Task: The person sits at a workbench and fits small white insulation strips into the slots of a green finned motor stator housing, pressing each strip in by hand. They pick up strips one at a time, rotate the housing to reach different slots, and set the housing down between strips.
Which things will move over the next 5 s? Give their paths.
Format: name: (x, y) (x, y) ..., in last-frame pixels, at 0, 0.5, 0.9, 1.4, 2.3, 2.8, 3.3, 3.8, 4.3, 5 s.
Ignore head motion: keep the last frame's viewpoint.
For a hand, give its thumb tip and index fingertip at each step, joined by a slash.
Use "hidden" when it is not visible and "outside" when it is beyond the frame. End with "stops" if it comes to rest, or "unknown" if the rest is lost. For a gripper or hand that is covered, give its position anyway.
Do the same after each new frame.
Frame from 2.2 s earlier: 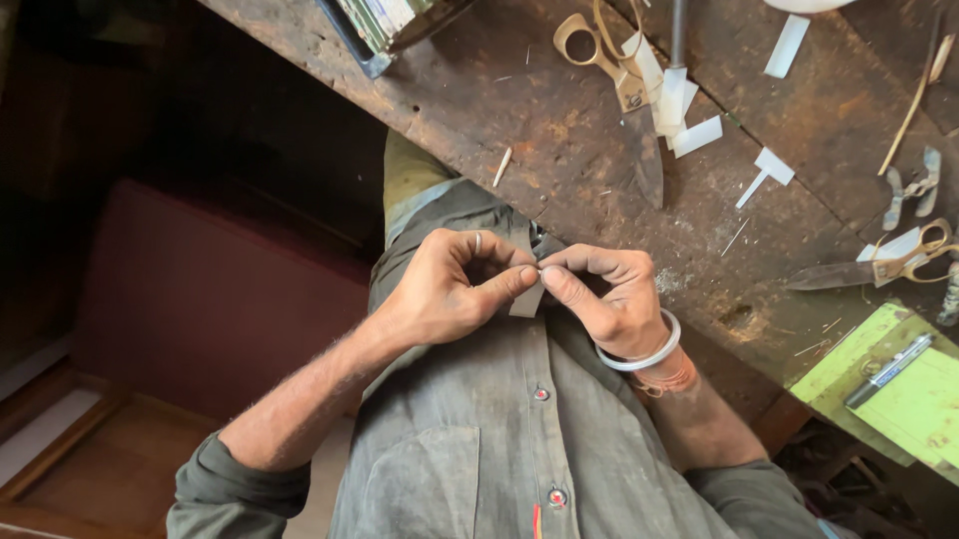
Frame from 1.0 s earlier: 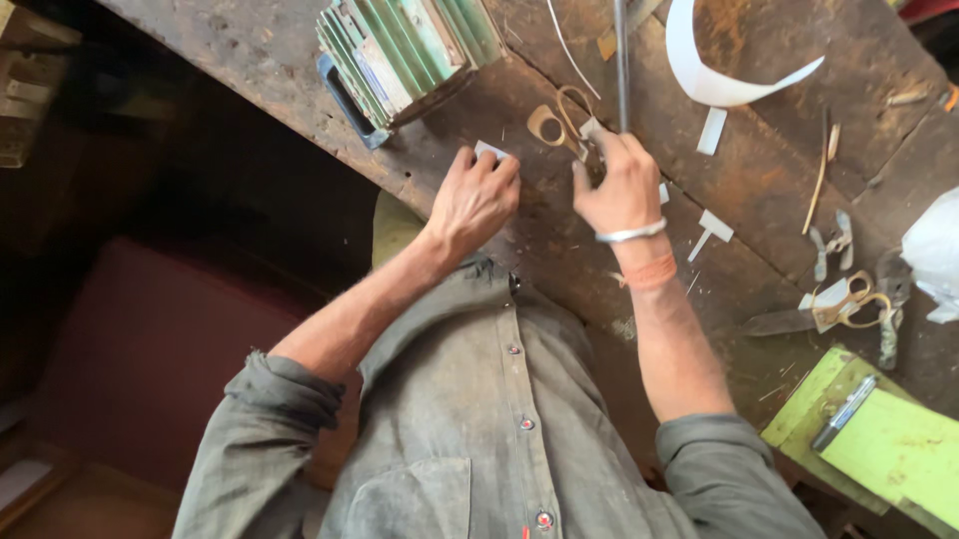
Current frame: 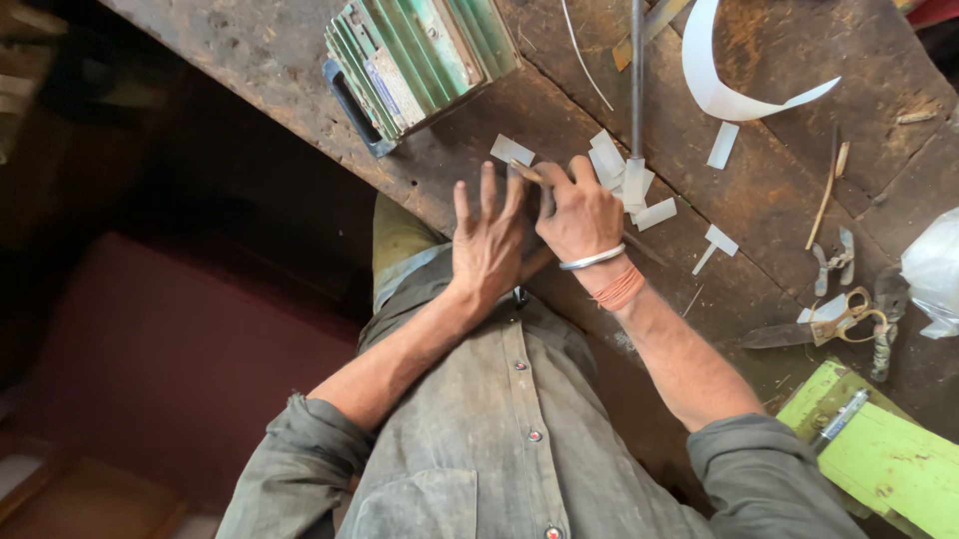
green finned motor housing: (420, 63) (420, 63) (420, 63) (420, 63) (420, 63) (420, 63) (420, 63) (420, 63) (420, 63) (445, 34)
brass-handled scissors: (562, 192) (571, 165) (566, 153) (595, 111) (548, 170) (548, 134) (596, 241) (608, 261) stops
small white insulation strip: (512, 151) (512, 145) (508, 149) (527, 151) (528, 154) (530, 147) (534, 153) (496, 254) (516, 310) (521, 235)
left hand: (557, 248)/(537, 166) (565, 225)/(536, 146) (571, 221)/(535, 149) (577, 187)/(538, 118) (570, 240)/(534, 155) (547, 210)/(538, 161) (542, 143)/(525, 117) (499, 278)/(499, 242) (490, 333)/(502, 317) (514, 79)/outside
right hand: (543, 189)/(535, 161) (548, 160)/(537, 139) (548, 151)/(528, 122) (562, 103)/(576, 76) (524, 156)/(518, 141) (536, 135)/(539, 100) (596, 253)/(610, 204) (514, 297)/(508, 261) (512, 329)/(507, 307) (522, 246)/(527, 231)

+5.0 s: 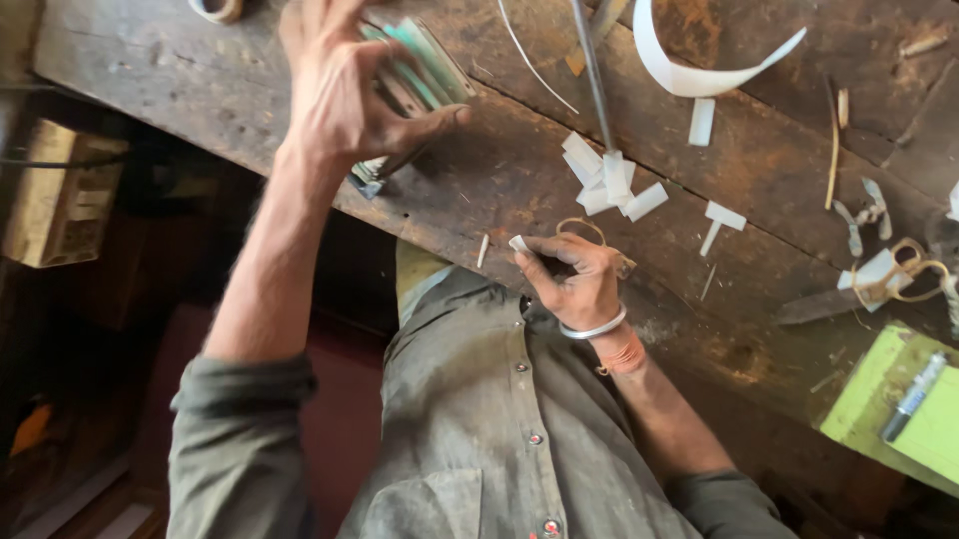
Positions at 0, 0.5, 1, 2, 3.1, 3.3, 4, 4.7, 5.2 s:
green finned motor housing: (411, 82) (380, 107) (378, 120) (381, 123) (377, 122) (377, 122) (380, 123) (389, 114) (414, 104)
small white insulation strip: (518, 244) (468, 194) (417, 168) hidden (418, 170) hidden hidden hidden hidden
left hand: (474, 107)/(414, 36) (296, 119)/(352, 119) (318, 160)/(358, 157) (334, 166)/(367, 163) (320, 152)/(360, 152) (322, 152)/(360, 153) (324, 147)/(361, 151) (341, 116)/(359, 126) (418, 38)/(412, 59)
right hand: (521, 254)/(524, 239) (471, 205)/(475, 189) (403, 162)/(410, 150) (415, 179)/(417, 167) (411, 168)/(416, 155) (406, 164)/(408, 151) (410, 168)/(408, 154) (529, 157)/(534, 142) (561, 143)/(569, 120)

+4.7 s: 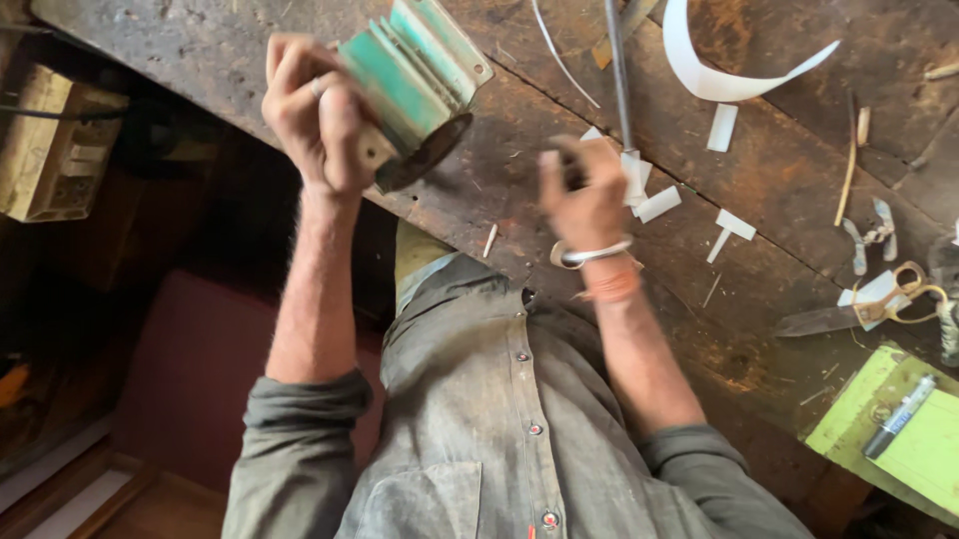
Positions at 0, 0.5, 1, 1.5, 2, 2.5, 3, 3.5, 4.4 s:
green finned motor housing: (411, 90) (437, 82) (399, 122) stops
small white insulation strip: (595, 148) (595, 143) (540, 260) (541, 282) (527, 308) (537, 324) (552, 303) (554, 342) (533, 336)
left hand: (361, 87)/(377, 100) (448, 13)/(437, 35) (533, 261)/(534, 245) (518, 287)/(522, 267) (518, 309)/(532, 305) (527, 338)/(534, 317) (542, 318)/(538, 295) (541, 362)/(541, 344) (533, 320)/(533, 312)
right hand: (544, 149)/(551, 134) (577, 137)/(587, 115) (540, 267)/(546, 254) (542, 292)/(533, 267) (539, 315)/(533, 300) (546, 337)/(553, 331) (562, 318)/(569, 309) (559, 353)/(567, 334) (555, 312)/(549, 318)

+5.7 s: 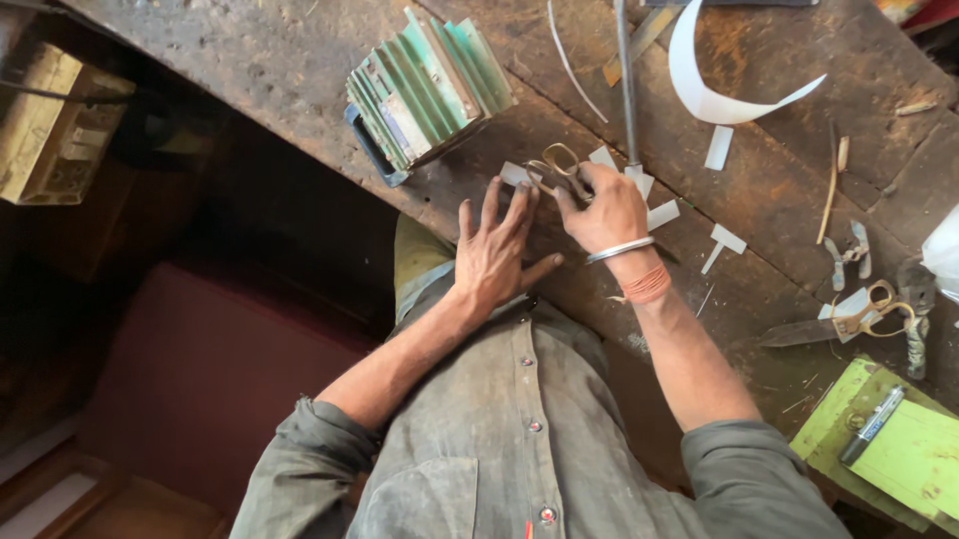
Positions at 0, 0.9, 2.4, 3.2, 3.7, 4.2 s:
brass-handled scissors: (569, 180) (574, 166) (563, 170) (583, 261) stops
small white insulation strip: (518, 175) (528, 179) (539, 182) (556, 205) (538, 278) (536, 309)
left hand: (568, 258)/(536, 176) (579, 264)/(546, 170) (551, 225)/(541, 183) (546, 210)/(550, 195) (509, 272)/(521, 273) (527, 324)/(529, 304)
right hand: (552, 184)/(572, 177) (562, 166)/(569, 146) (552, 174)/(554, 148) (560, 234)/(572, 207) (534, 287)/(528, 270) (538, 319)/(545, 309)

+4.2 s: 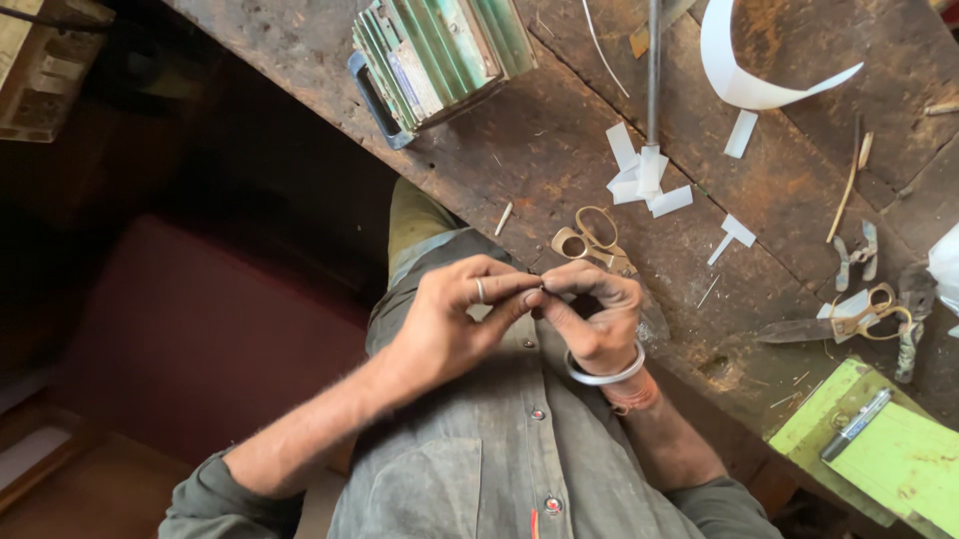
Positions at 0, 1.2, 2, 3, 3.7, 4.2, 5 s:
brass-handled scissors: (602, 252) (602, 252) (602, 252) (576, 157) (576, 145) (598, 146) (548, 159)
small white insulation strip: (541, 289) (568, 322) (535, 286) (523, 148) (529, 149) (557, 173) hidden
left hand: (531, 303)/(535, 284) (550, 344)/(554, 314) (525, 291)/(525, 280) (566, 232)/(544, 151) (569, 225)/(547, 148) (584, 194)/(554, 122) (559, 257)/(539, 168)
right hand: (541, 299)/(549, 289) (553, 321)/(571, 310) (544, 287)/(544, 286) (555, 164)/(568, 149) (568, 148)/(569, 128) (576, 146)/(588, 132) (543, 159)/(545, 147)

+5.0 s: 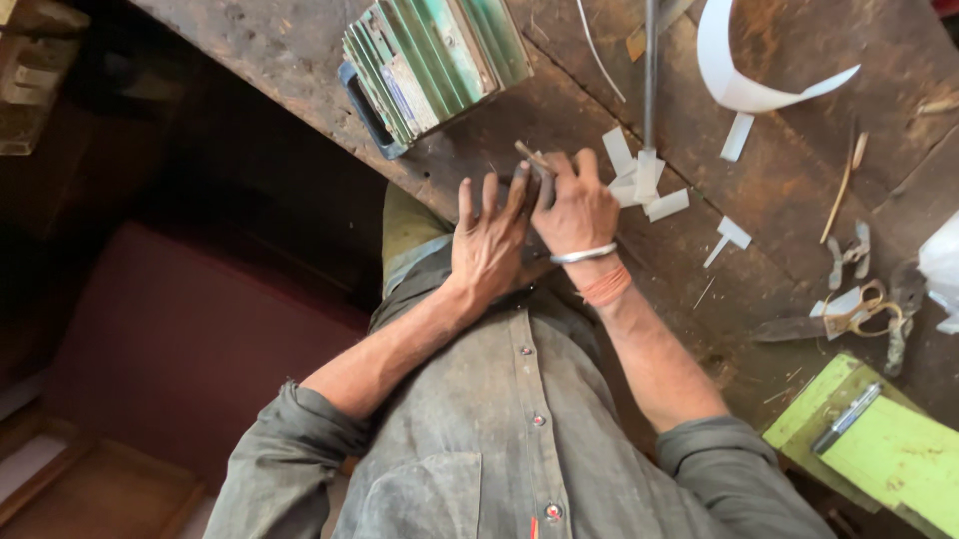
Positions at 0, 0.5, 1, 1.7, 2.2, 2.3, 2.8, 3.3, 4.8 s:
green finned motor housing: (432, 66) (432, 66) (432, 66) (432, 66) (446, 50) (447, 61) (497, 83) (463, 84) (469, 71)
brass-handled scissors: (545, 168) (573, 171) (613, 237) stops
small white insulation strip: hidden hidden hidden hidden (536, 204) (545, 194) (500, 168) (464, 149) (472, 146)
left hand: (555, 258)/(534, 169) (543, 149)/(546, 104) (566, 207)/(565, 172) (531, 283)/(532, 272) (494, 72)/(492, 20) (511, 53)/(459, 30) (475, 100)/(449, 108) (415, 118)/(403, 127) (439, 108)/(416, 117)
right hand: (538, 161)/(540, 148) (582, 178)/(586, 127) (565, 231)/(582, 186) (545, 280)/(537, 267) (537, 217)/(546, 205) (544, 209)/(558, 192) (497, 178)/(507, 162) (452, 143)/(463, 129) (459, 156)/(474, 137)

